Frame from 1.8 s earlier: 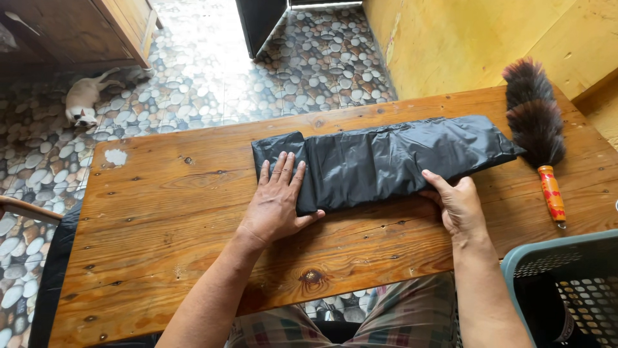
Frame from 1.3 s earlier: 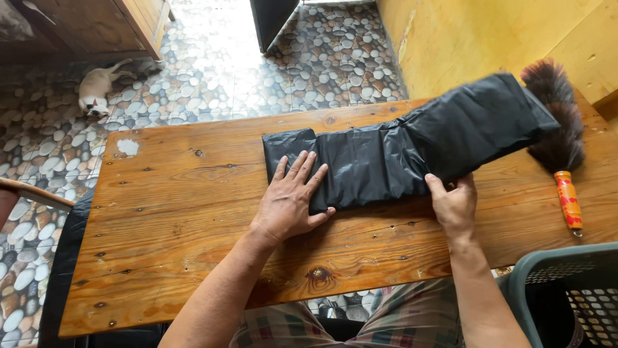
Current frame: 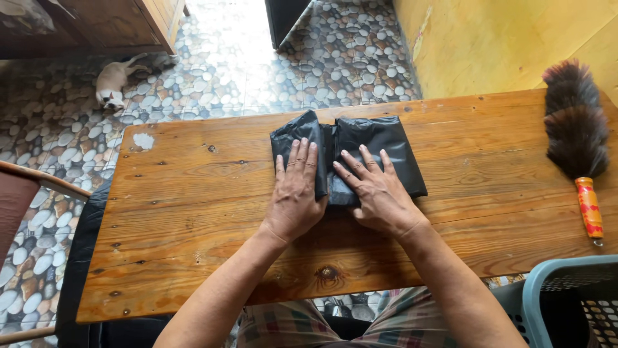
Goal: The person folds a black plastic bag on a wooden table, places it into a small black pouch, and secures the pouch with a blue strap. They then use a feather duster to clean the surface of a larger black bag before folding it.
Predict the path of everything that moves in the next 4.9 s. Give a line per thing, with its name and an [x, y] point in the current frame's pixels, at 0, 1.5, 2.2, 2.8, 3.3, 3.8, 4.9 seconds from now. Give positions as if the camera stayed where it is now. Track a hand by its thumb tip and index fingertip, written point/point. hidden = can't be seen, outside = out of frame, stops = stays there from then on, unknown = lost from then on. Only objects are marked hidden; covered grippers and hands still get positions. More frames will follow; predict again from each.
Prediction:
left hand: [327, 187]/[315, 144] [332, 197]/[322, 158] [336, 198]/[323, 159] [335, 195]/[321, 156] [335, 195]/[321, 155] [352, 195]/[324, 165] [338, 207]/[319, 149]
right hand: [351, 209]/[334, 165] [332, 167]/[328, 146] [400, 159]/[414, 135] [407, 194]/[400, 162] [407, 194]/[392, 167] [406, 203]/[406, 157] [376, 187]/[404, 152]

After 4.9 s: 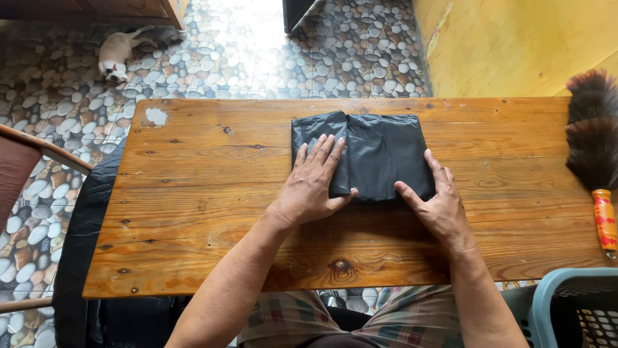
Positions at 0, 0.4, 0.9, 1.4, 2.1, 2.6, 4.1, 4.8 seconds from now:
left hand: [357, 200]/[342, 140] [344, 200]/[341, 141] [345, 200]/[343, 145] [342, 193]/[329, 133] [323, 174]/[304, 139] [290, 163]/[278, 136] [321, 196]/[330, 156] [319, 195]/[330, 160]
right hand: [397, 183]/[427, 150] [381, 209]/[401, 156] [357, 152]/[364, 124] [345, 158]/[343, 134] [401, 206]/[424, 154] [411, 188]/[425, 151] [418, 182]/[401, 151] [413, 207]/[413, 154]

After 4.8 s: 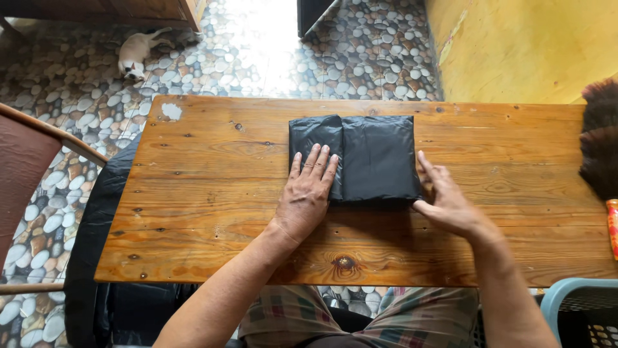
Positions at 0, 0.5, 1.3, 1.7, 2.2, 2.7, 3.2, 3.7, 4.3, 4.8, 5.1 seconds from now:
folded black plastic bag: [354, 159] [347, 159] [348, 159] [349, 160] [349, 158] [351, 159] [351, 159] [353, 153] [317, 150] [313, 155] [331, 154]
left hand: [323, 193]/[336, 158] [319, 194]/[332, 157] [320, 193]/[334, 160] [333, 204]/[333, 155] [338, 177]/[333, 146] [347, 181]/[341, 145] [347, 182]/[341, 148] [347, 183]/[340, 149] [310, 149]/[329, 135] [309, 142]/[277, 133] [315, 143]/[288, 118]
right hand: [417, 208]/[419, 156] [362, 156]/[379, 131] [363, 152]/[381, 133] [346, 153]/[347, 133] [337, 163]/[342, 134] [348, 155]/[344, 133] [386, 136]/[409, 114] [402, 150]/[408, 134] [325, 190]/[328, 145] [326, 185]/[321, 155] [356, 146]/[366, 140]

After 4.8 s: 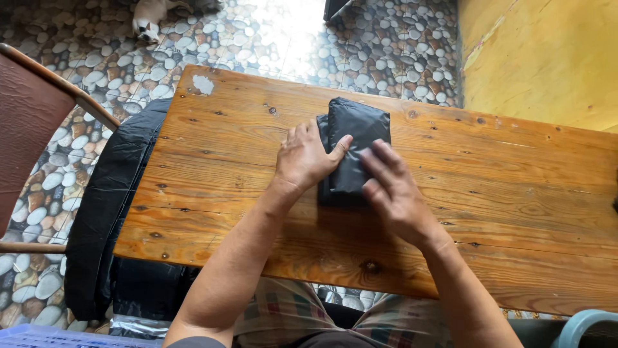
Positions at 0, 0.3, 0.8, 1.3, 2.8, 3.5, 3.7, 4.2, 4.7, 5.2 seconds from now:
folded black plastic bag: [353, 153] [370, 154] [404, 148] [406, 145] [381, 197] [388, 171] [389, 171] [381, 160] [374, 151] [378, 166]
left hand: [353, 138]/[313, 123] [359, 141]/[329, 109] [379, 138]/[366, 137] [384, 150]/[361, 133] [378, 165]/[357, 155] [382, 143]/[368, 139] [379, 142]/[369, 136] [362, 129]/[355, 124] [349, 119]/[345, 120] [368, 131]/[360, 131]
right hand: [366, 187]/[363, 154] [398, 149]/[405, 143] [405, 150]/[423, 145] [424, 158]/[445, 144] [376, 149]/[385, 162] [396, 125]/[409, 138] [389, 131]/[398, 138] [417, 127]/[454, 97] [412, 121]/[414, 134] [403, 136]/[417, 105]

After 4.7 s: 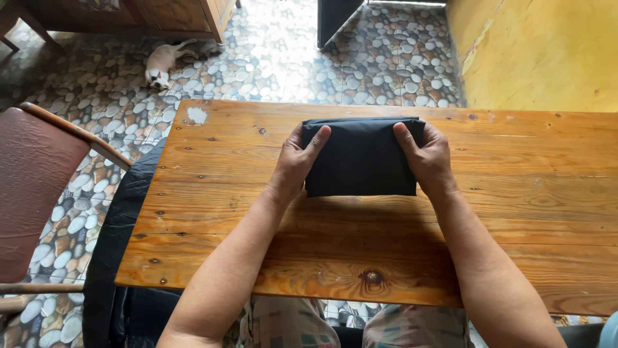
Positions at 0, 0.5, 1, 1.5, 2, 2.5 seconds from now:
folded black plastic bag: [361, 158] [363, 171] [371, 178] [377, 176] [370, 196] [351, 202]
left hand: [329, 128]/[327, 130] [349, 137]/[342, 139] [361, 151]/[355, 149] [362, 148]/[345, 152] [355, 199]/[329, 196] [347, 219]/[309, 175]
right hand: [396, 124]/[401, 136] [383, 137]/[390, 104] [361, 158]/[368, 138] [369, 148]/[372, 142] [339, 165]/[357, 162] [309, 168]/[327, 164]

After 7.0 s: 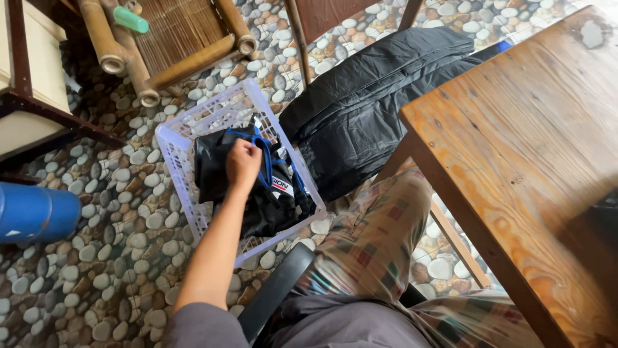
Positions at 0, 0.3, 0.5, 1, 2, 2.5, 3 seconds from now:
black pouch with blue trim: [265, 180] [267, 142] [403, 146] outside outside outside outside
left hand: [253, 147]/[250, 148] [255, 103]/[250, 102] [415, 90]/[411, 79] outside outside outside outside

